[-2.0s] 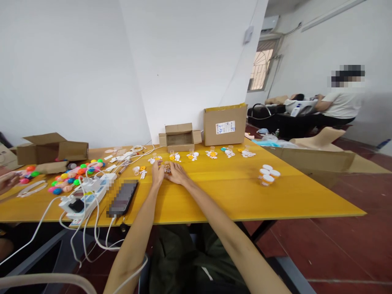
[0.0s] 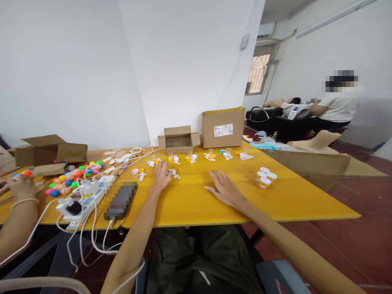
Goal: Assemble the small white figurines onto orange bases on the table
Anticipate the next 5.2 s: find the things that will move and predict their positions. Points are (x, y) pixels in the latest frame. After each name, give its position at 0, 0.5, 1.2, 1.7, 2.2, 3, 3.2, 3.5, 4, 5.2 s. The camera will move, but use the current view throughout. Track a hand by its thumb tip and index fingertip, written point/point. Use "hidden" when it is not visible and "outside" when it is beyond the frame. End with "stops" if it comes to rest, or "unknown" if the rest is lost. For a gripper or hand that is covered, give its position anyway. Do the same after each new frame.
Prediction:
small clear toy capsule: (262, 176) (260, 174) (228, 180) (192, 178) stops
left hand: (170, 171)/(171, 165) (170, 172)/(172, 165) (172, 173)/(174, 166) (186, 176)/(189, 170) (190, 179)/(192, 176) (189, 177)/(191, 177) (188, 176)/(190, 176) (188, 176)/(190, 176) (188, 176)/(190, 176) (188, 181)/(192, 175)
right hand: (206, 187)/(206, 173) (254, 177)/(252, 172) (227, 183)/(222, 179) (193, 183)/(188, 175) (188, 183)/(189, 171) (186, 183)/(187, 176) (186, 180)/(186, 178) (186, 182)/(188, 178) (186, 182)/(188, 178) (190, 176)/(191, 175)

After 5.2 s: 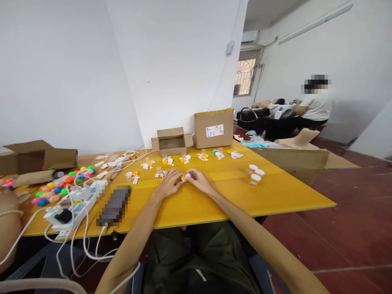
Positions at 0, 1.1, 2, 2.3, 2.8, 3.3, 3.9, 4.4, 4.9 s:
left hand: (182, 182)/(186, 176) (169, 175)/(173, 179) (185, 179)/(187, 176) stops
right hand: (184, 177)/(184, 176) (183, 182)/(182, 177) (181, 185)/(182, 176) (181, 183)/(183, 176) (183, 183)/(183, 179) stops

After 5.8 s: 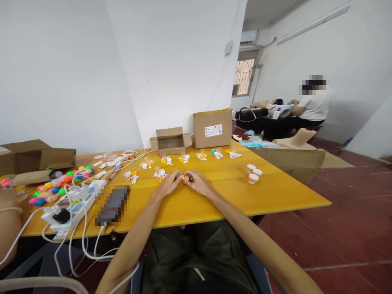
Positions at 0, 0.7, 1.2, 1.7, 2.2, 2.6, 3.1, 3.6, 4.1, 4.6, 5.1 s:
small clear toy capsule: (184, 177) (183, 177) (180, 175) (176, 163) (182, 168) (182, 168) hidden hidden hidden hidden hidden
round orange base: (186, 178) (186, 178) (188, 177) (195, 171) (197, 169) (195, 171) (192, 174) stops
small white figurine: hidden hidden (185, 176) (192, 168) (194, 166) (192, 168) (189, 171) (187, 173) stops
left hand: (183, 176)/(183, 178) (182, 174)/(180, 181) (178, 171)/(178, 176) (178, 161)/(178, 160) (184, 168)/(183, 167) (182, 171)/(179, 162) (186, 174)/(186, 169) (188, 174)/(189, 174) stops
right hand: (184, 182)/(183, 179) (184, 182)/(183, 179) (184, 181)/(184, 177) (190, 172)/(191, 170) (190, 169)/(193, 167) (188, 172)/(191, 170) (187, 176)/(189, 173) (187, 178)/(186, 174) (186, 177)/(184, 175) stops

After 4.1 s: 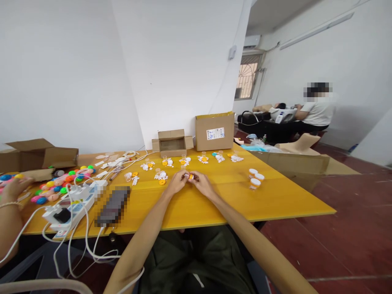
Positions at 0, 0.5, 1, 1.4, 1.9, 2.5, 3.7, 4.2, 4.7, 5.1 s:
round orange base: (191, 177) (191, 177) (191, 178) (191, 178) (205, 174) (209, 175) stops
small white figurine: (188, 176) (188, 176) (188, 176) (187, 176) (181, 170) (187, 174) (190, 174) stops
left hand: (190, 176)/(189, 179) (189, 176)/(190, 179) (188, 177)/(191, 179) (188, 176)/(190, 178) (183, 170)/(183, 171) (190, 176)/(188, 174) (193, 177)/(191, 173) (192, 177)/(190, 173) (191, 176)/(189, 173) (183, 178)/(185, 175)
right hand: (187, 180)/(185, 177) (187, 180)/(185, 177) (187, 181)/(185, 179) (187, 181)/(186, 179) (202, 177)/(202, 174) (190, 178)/(187, 178) (191, 172)/(191, 179) (190, 172)/(192, 182) (192, 170)/(193, 180) (191, 174)/(192, 179)

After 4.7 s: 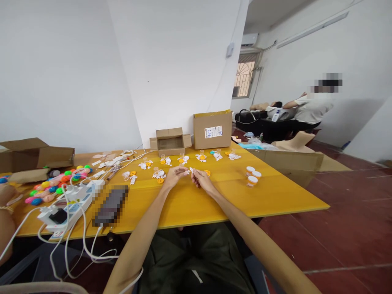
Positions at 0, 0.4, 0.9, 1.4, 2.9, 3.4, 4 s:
left hand: (189, 175)/(187, 171) (182, 176)/(183, 174) (180, 176)/(185, 175) (190, 176)/(191, 173) (193, 177)/(193, 175) (191, 177)/(192, 176) (182, 178)/(184, 176)

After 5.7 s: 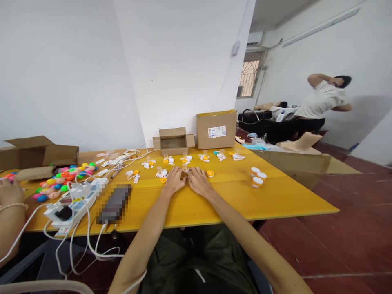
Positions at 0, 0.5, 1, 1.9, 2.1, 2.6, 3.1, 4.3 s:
round orange base: (210, 173) (210, 173) (210, 173) (210, 173) (210, 173) (210, 173) (210, 173) (195, 177)

